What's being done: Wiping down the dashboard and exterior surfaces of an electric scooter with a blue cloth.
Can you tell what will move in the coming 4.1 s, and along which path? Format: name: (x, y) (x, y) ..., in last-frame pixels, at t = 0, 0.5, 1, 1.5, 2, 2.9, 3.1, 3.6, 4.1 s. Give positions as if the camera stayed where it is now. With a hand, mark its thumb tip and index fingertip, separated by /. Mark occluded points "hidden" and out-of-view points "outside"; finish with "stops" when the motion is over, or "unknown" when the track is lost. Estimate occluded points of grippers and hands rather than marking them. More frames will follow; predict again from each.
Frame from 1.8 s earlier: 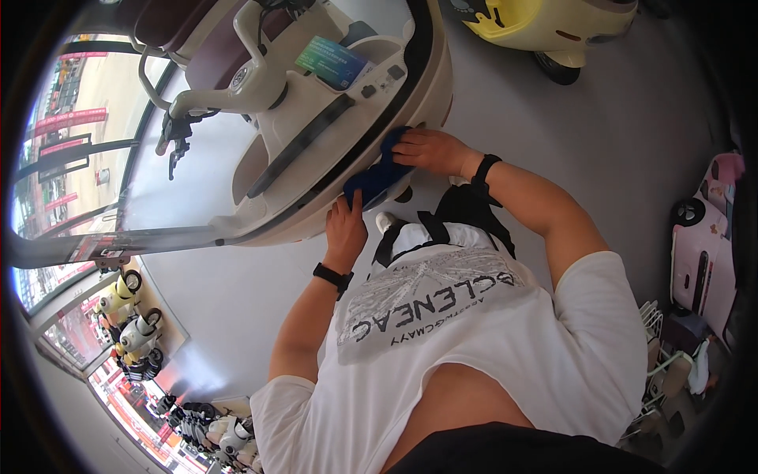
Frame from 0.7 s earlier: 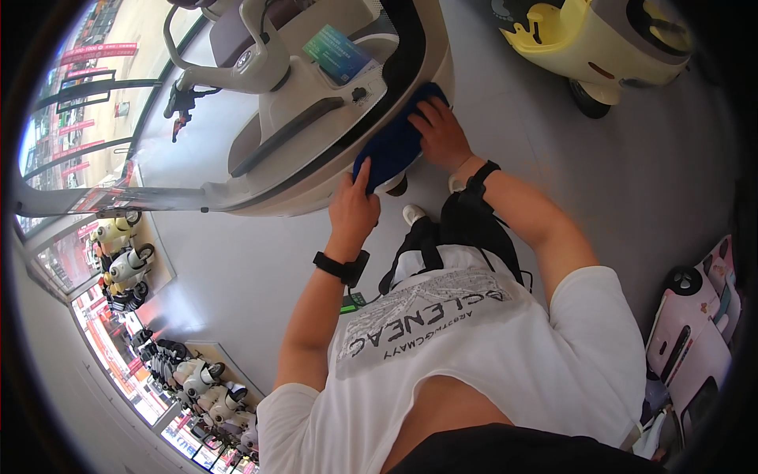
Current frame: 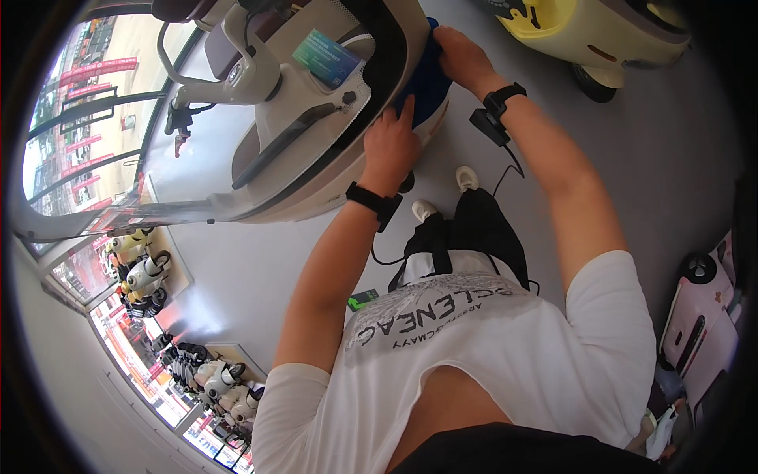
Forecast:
blue cloth: (426, 78) (399, 140) (385, 116) (374, 61) outside outside outside hidden hidden
left hand: (405, 135)/(409, 97) (374, 195)/(380, 161) (343, 174)/(354, 144) (376, 116)/(351, 86) (305, 44)/(274, 14) (224, 64)/(210, 19) (228, 19)/(166, 8) unknown
right hand: (447, 51)/(434, 36) (416, 127)/(414, 109) (436, 89)/(439, 77) (389, 57)/(399, 12) outside outside unknown

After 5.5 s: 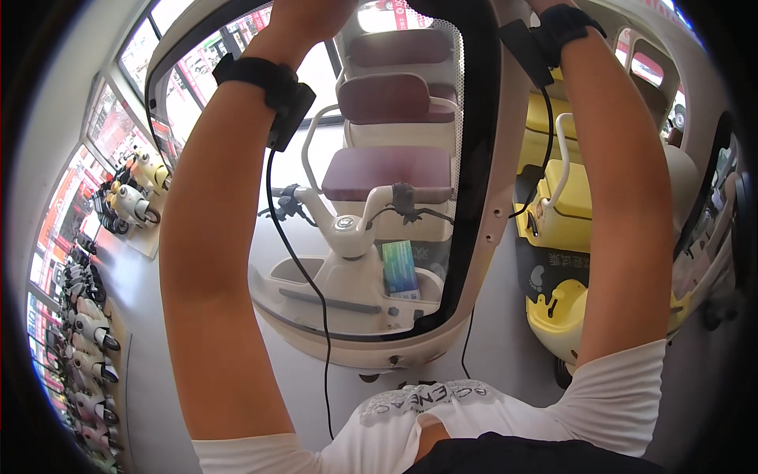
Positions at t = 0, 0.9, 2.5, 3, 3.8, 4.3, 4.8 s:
blue cloth: hidden (401, 39) (365, 72) (379, 248) (380, 249) (380, 250) (397, 269)
left hand: outside (347, 37)/outside (329, 93)/(315, 45) (345, 264)/(348, 244) unknown
right hand: outside (446, 68)/(451, 19) (439, 71)/(441, 12) (431, 252)/(417, 223) unknown

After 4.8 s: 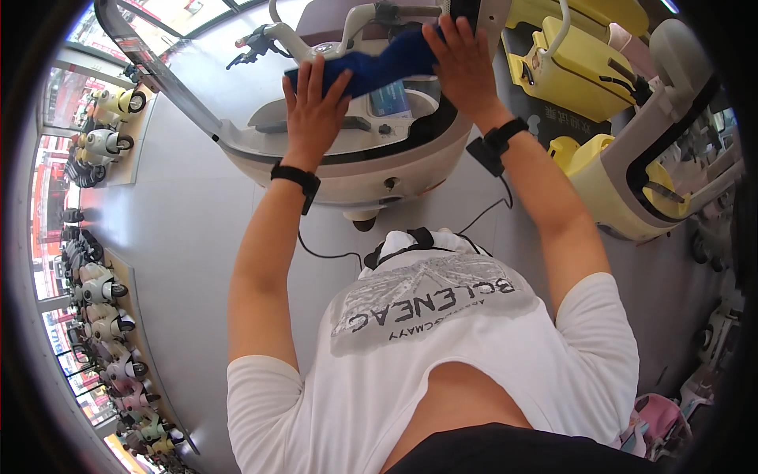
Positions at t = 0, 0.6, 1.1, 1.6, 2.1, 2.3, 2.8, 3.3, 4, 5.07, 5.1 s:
blue cloth: (381, 66) (396, 103) (424, 130) (405, 89) (433, 150) (427, 196) (362, 298) (339, 321) (267, 297) (295, 224) (294, 224)
left hand: (349, 98)/(348, 73) (349, 67)/(355, 34) (392, 151)/(404, 137) (401, 108)/(416, 82) (397, 162)/(417, 151) (393, 211)/(400, 200) (366, 318)/(373, 308) (352, 343)/(350, 342) (272, 324)/(275, 323) (272, 219)/(278, 216) (272, 217)/(278, 214)
right hand: (440, 60)/(425, 28) (461, 44)/(459, 12) (460, 139)/(479, 110) (473, 84)/(502, 59) (456, 168)/(465, 144) (452, 203)/(450, 188) (460, 277)/(464, 276) (399, 299)/(404, 302) (344, 297)/(344, 299) (315, 230)/(317, 216) (316, 228)/(318, 216)

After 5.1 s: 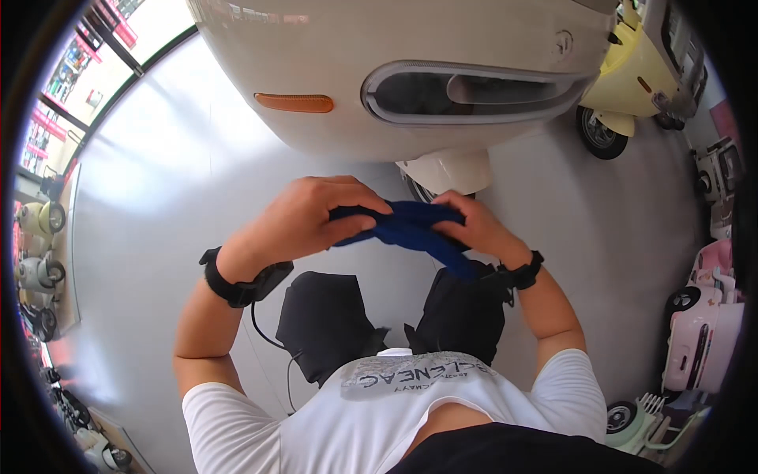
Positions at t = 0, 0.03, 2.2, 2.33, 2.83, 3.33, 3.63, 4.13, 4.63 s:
blue cloth: (409, 228) (412, 225) outside (314, 32) outside (374, 68) outside (477, 33) (564, 35)
left hand: (366, 225)/(386, 204) (364, 218)/(385, 196) outside (276, 42)/outside outside (318, 83)/(323, 25) outside (400, 40)/outside (527, 35)/(568, 13)
right hand: (437, 232)/(429, 203) (445, 222)/(440, 194) outside (396, 49)/(369, 4) outside (444, 77)/(446, 34) outside (518, 54)/(540, 24) (576, 58)/(591, 39)

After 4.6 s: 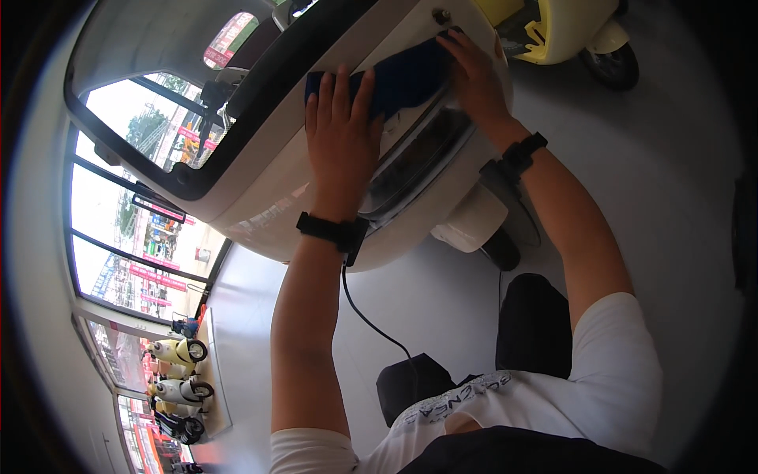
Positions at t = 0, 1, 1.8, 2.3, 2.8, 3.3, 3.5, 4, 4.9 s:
blue cloth: (403, 77) (397, 155) (433, 143) (477, 114) (388, 238) (253, 203) (250, 205) (324, 243) (256, 217)
left hand: (376, 117)/(368, 74) (370, 199)/(367, 164) (406, 193)/(413, 153) (454, 148)/(468, 114) (356, 255)/(366, 237) (229, 216)/(201, 198) (244, 224)/(213, 209) (342, 252)/(303, 248) (288, 237)/(256, 236)
right hand: (446, 67)/(430, 43) (432, 137)/(407, 108) (468, 132)/(459, 101) (483, 113)/(493, 79) (409, 237)/(403, 204) (272, 181)/(228, 169) (267, 191)/(228, 182) (336, 243)/(297, 245) (259, 203)/(220, 193)

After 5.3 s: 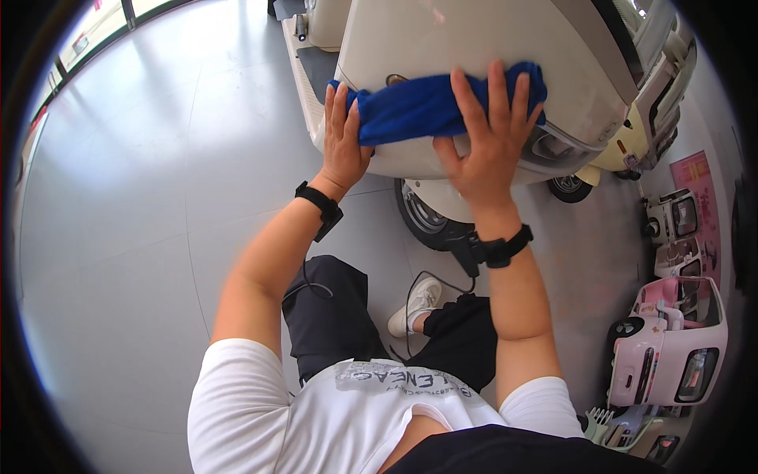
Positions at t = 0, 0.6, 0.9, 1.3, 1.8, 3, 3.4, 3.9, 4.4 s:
blue cloth: (424, 107) (386, 164) (402, 148) (374, 170) (369, 175) (454, 201) (405, 174) (451, 195) (447, 169)
left hand: (372, 130)/(357, 99) (360, 155)/(339, 116) (371, 133)/(347, 90) (341, 149)/(324, 125) (338, 160)/(316, 129) (450, 223)/(434, 193) (431, 167)/(421, 148) (442, 205)/(422, 182) (438, 166)/(423, 147)
right hand: (444, 126)/(446, 72) (415, 190)/(408, 167) (428, 175)/(435, 153) (406, 183)/(388, 174) (415, 188)/(386, 176) (470, 216)/(481, 192) (456, 172)/(468, 150) (467, 210)/(479, 185) (461, 168)/(471, 148)

